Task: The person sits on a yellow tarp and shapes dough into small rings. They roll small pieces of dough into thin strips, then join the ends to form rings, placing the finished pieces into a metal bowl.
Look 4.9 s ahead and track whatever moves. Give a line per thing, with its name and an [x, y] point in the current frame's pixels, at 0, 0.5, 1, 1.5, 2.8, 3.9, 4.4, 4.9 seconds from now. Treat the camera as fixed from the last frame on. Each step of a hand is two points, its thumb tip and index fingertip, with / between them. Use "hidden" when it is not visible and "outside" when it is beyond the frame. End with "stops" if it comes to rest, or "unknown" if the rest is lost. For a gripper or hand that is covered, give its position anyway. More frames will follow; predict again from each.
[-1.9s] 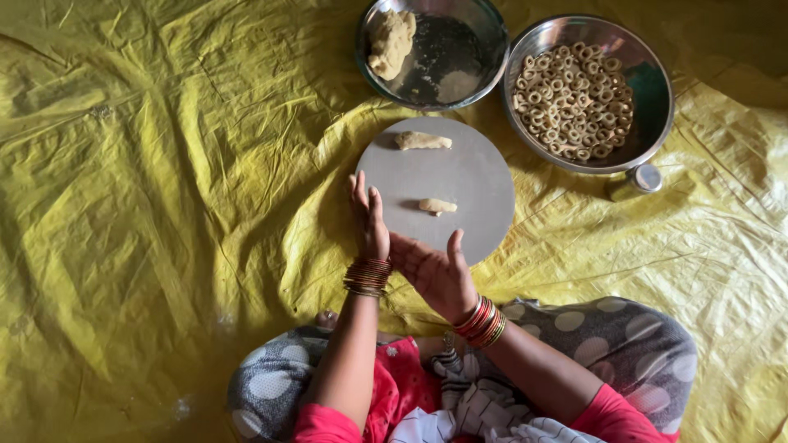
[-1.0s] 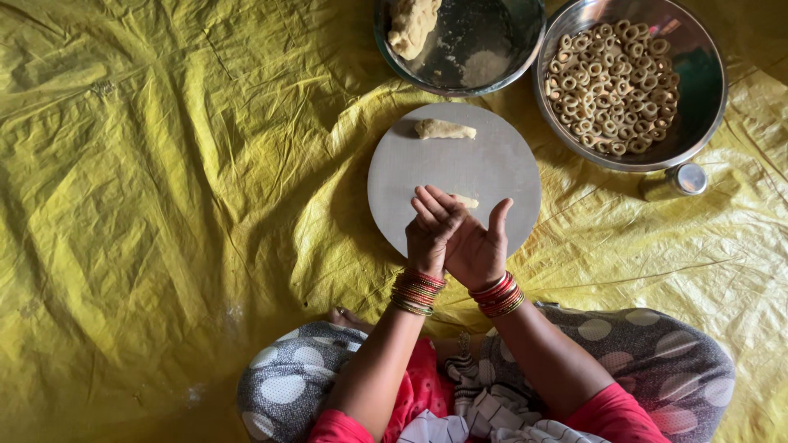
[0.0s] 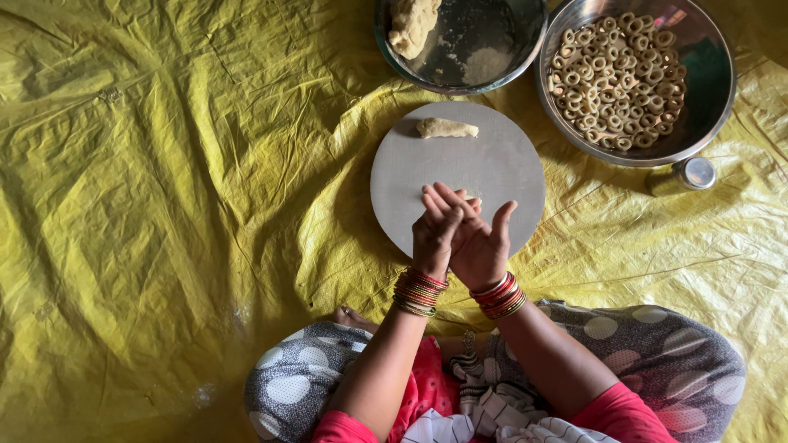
left hand: [458, 211]/[460, 196] [454, 215]/[448, 211] [413, 199]/[424, 200] [409, 198]/[428, 181] [424, 199]/[441, 198] [464, 216]/[462, 208] [466, 225]/[464, 203] [470, 227]/[460, 187]
right hand: [521, 203]/[438, 187] [509, 209]/[426, 193] [491, 210]/[420, 198] [506, 203]/[438, 184] [510, 203]/[466, 171] [518, 197]/[458, 169] [528, 195]/[467, 161] [532, 188]/[465, 159]

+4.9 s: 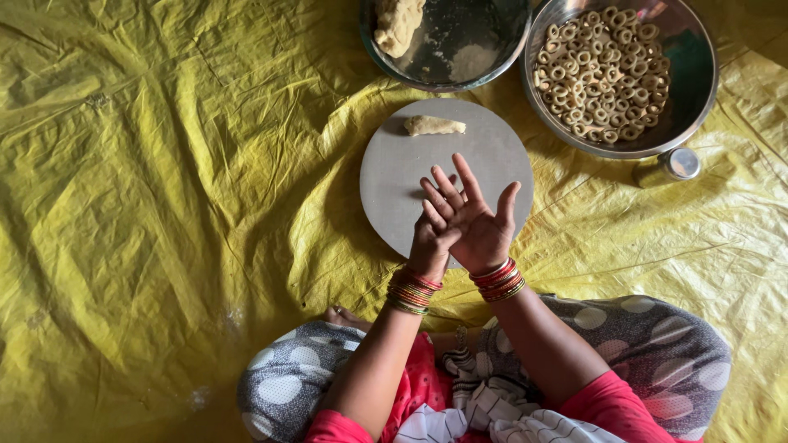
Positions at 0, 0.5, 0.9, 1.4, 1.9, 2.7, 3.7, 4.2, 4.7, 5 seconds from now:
left hand: [464, 224]/[453, 184] [430, 200]/[428, 190] [418, 197]/[425, 199] [446, 206]/[436, 187] [418, 189]/[428, 203] [421, 194]/[416, 170] [430, 208]/[436, 224] [414, 185]/[411, 231] [394, 184]/[395, 216] [367, 226]/[353, 158]
right hand: [523, 183]/[456, 156] [520, 184]/[459, 154] [512, 187]/[450, 159] [522, 184]/[467, 156] [504, 187]/[447, 162] [497, 194]/[448, 159] [416, 245]/[406, 237] [420, 258]/[417, 238] [393, 265]/[378, 237] [417, 213]/[419, 179]

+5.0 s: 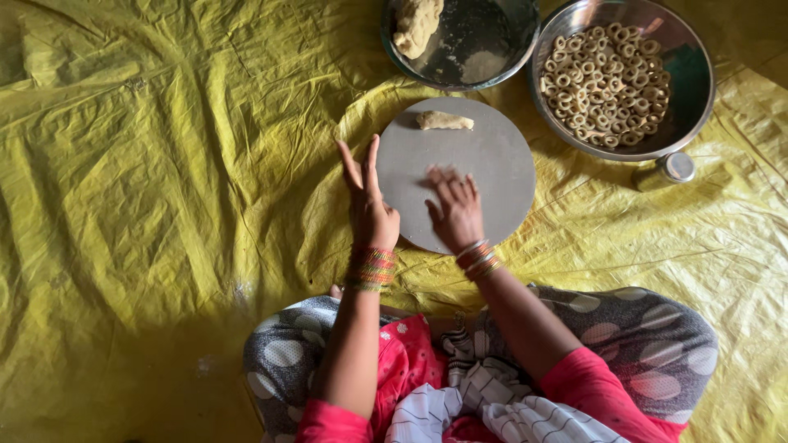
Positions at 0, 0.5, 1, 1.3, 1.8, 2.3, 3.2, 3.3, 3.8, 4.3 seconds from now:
small dough piece: [466, 178] [479, 177] hidden hidden hidden [450, 206] [451, 207] [451, 207] [448, 203] [447, 200]
left hand: [376, 203]/[370, 135] [370, 214]/[341, 165] [386, 201]/[380, 189] [385, 197]/[378, 183] [388, 197]/[379, 188] [386, 199]/[379, 191] [389, 199]/[381, 190] stops
right hand: [423, 201]/[427, 168] [476, 176]/[474, 160] [471, 129]/[526, 113] [395, 221]/[446, 189] [458, 147]/[510, 124] [463, 196]/[473, 180] [480, 185]/[478, 184] [472, 187]/[474, 179] [466, 192]/[463, 193] [449, 204]/[457, 194]

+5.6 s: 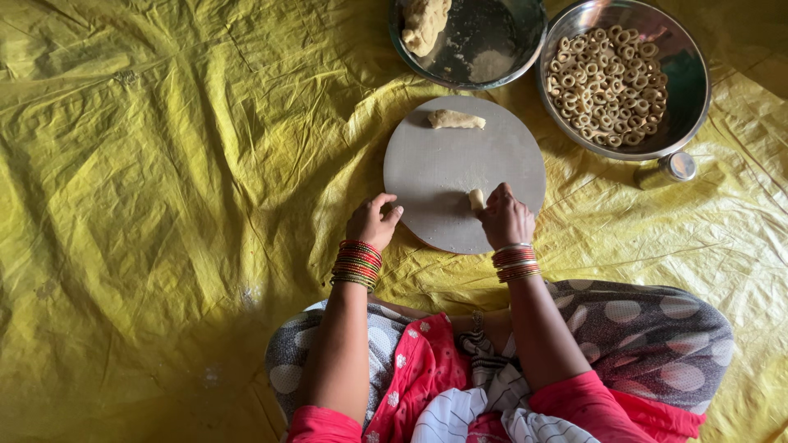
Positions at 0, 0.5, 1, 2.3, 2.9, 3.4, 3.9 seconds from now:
left hand: [401, 209]/[392, 200] [403, 210]/[396, 202] [407, 211]/[399, 201] [389, 196]/[385, 188] [391, 196]/[381, 184] [395, 199]/[387, 188] [398, 201]/[387, 189]
right hand: [478, 210]/[493, 201] [480, 196]/[483, 168] [467, 126]/[521, 113] [433, 234]/[436, 197] [410, 195]/[451, 165] [468, 220]/[460, 196] [473, 121]/[529, 106]

